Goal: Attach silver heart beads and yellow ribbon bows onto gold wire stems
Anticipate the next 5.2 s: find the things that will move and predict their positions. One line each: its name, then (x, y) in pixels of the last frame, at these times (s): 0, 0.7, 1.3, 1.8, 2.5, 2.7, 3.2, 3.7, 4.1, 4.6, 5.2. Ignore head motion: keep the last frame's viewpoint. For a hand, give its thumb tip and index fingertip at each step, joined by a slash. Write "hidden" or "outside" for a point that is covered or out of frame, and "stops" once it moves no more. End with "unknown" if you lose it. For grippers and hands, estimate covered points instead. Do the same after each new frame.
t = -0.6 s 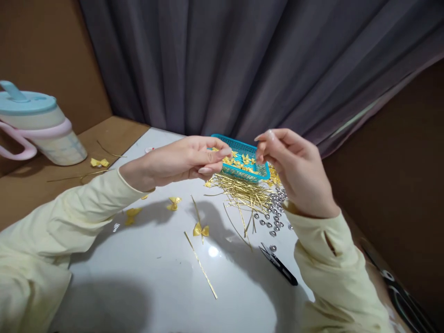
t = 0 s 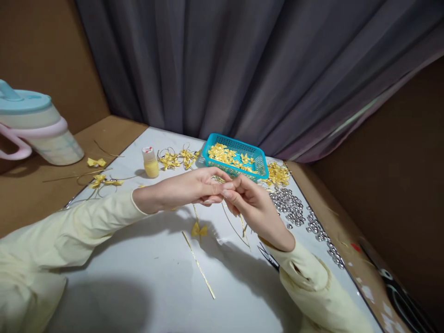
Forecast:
thin metal needle: (238, 185) (233, 210) (228, 233) (225, 246) hidden hidden hidden hidden (263, 211) (250, 218) (245, 216)
left hand: (239, 184)/(233, 186) (232, 213)/(221, 223) (225, 217)/(214, 226) (222, 220)/(216, 225) (224, 234)/(216, 230) (226, 242)/(217, 236) (231, 257)/(221, 250) (245, 263)/(233, 258) (247, 230)/(241, 238) (246, 220)/(241, 232) (245, 217)/(241, 228)
right hand: (223, 188)/(233, 199) (235, 209)/(234, 221) (230, 246)/(231, 246) (233, 240)/(231, 247) outside/(233, 307) outside/(235, 326) outside (291, 306)/(283, 302) (269, 205)/(266, 214) (255, 213)/(253, 218) (249, 210)/(247, 219)

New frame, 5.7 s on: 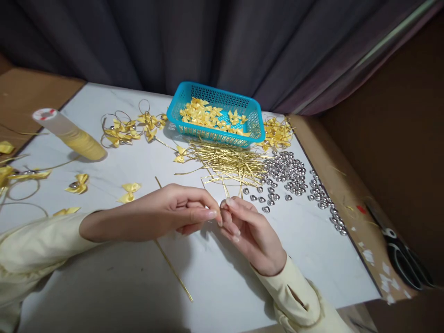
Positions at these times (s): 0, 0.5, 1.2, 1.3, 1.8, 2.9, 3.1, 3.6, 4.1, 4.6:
left hand: (221, 213)/(218, 227) (220, 212)/(219, 226) (217, 205)/(217, 217) (217, 205)/(216, 217) (217, 205)/(218, 216) (218, 209)/(218, 213) (216, 203)/(216, 211) (216, 196)/(215, 203) (215, 201)/(218, 209) (215, 206)/(221, 215)
right hand: (225, 200)/(223, 213) (227, 201)/(227, 214) (226, 221)/(223, 218) (224, 224)/(220, 216) (224, 221)/(218, 218) (222, 217)/(213, 221) (222, 219)/(211, 219) (224, 215)/(216, 217) (229, 211)/(221, 207) (230, 218)/(221, 212)

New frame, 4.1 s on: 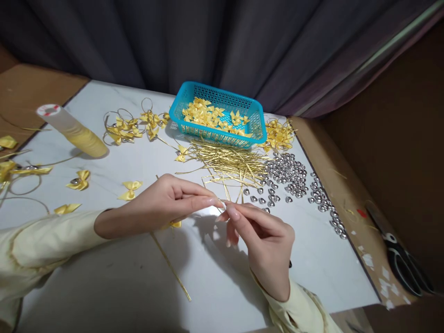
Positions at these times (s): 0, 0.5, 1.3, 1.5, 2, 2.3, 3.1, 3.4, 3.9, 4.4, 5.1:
thin metal needle: (221, 208) (222, 209) (213, 207) hidden hidden hidden (215, 229) (216, 234) (221, 226) (219, 233) (216, 224)
left hand: (216, 201)/(218, 208) (216, 205)/(221, 215) (214, 186)/(206, 209) (216, 203)/(202, 222) (220, 227)/(197, 248) (220, 229)/(201, 252) (219, 232)/(201, 249) (220, 236)/(204, 255) (210, 226)/(198, 244) (211, 230)/(197, 250) (216, 224)/(205, 247)
right hand: (230, 210)/(222, 206) (231, 217)/(222, 211) (210, 213)/(217, 232) (201, 220)/(215, 225) (207, 224)/(208, 243) (215, 230)/(209, 252) (217, 232)/(214, 251) (222, 230)/(219, 256) (223, 244)/(222, 225) (222, 236)/(220, 254) (221, 224)/(215, 235)

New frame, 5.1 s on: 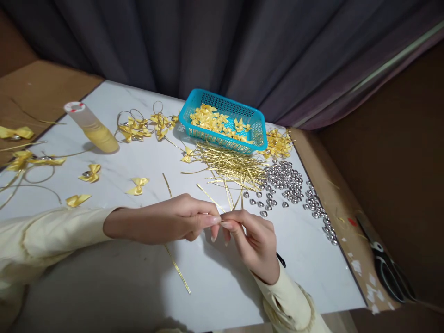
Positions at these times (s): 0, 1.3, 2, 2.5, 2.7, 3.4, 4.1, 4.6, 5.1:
right hand: (225, 220)/(219, 229) (217, 226)/(206, 230) (224, 218)/(216, 225) (221, 219)/(218, 237) (219, 219)/(217, 237) (225, 216)/(207, 208) (221, 213)/(219, 231) (222, 215)/(220, 235) (222, 218)/(223, 238)

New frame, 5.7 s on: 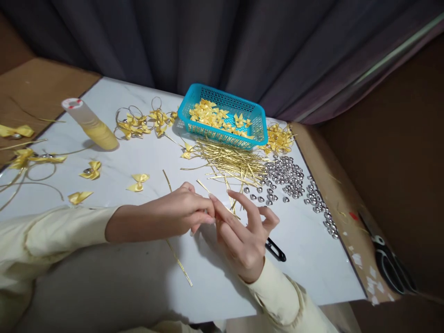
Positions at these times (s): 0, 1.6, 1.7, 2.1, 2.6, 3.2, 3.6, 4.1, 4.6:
yellow ribbon bow on gold wire: hidden (172, 215) (172, 215) (172, 215) (172, 215) (166, 217) (156, 218) (159, 208) (159, 197)
right hand: (224, 217)/(216, 232) (216, 256)/(212, 229) (217, 263)/(211, 237) (193, 248)/(207, 214) (215, 245)/(237, 210) (214, 250)/(237, 218) (198, 253)/(205, 220) (219, 254)/(241, 223) (216, 314)/(235, 290)

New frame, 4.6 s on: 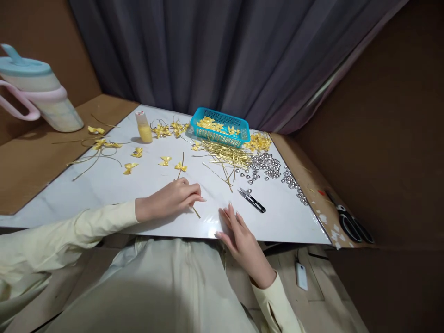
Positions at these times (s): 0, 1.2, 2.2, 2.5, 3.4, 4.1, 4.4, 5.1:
thin metal needle: hidden hidden hidden (225, 232) (224, 237) (228, 166) (224, 148) (226, 150)
left hand: (204, 197)/(196, 203) (215, 204)/(199, 207) (217, 213)/(206, 220) (212, 237)/(221, 229) (218, 226)/(220, 229) (220, 169)/(207, 180) (218, 142)/(214, 153) (224, 147)/(222, 159)
right hand: (219, 231)/(230, 202) (228, 241)/(231, 233) (231, 236)/(233, 228) (229, 228)/(231, 216) (230, 240)/(223, 237) (229, 162)/(228, 170) (225, 143)/(224, 154) (230, 150)/(228, 149)

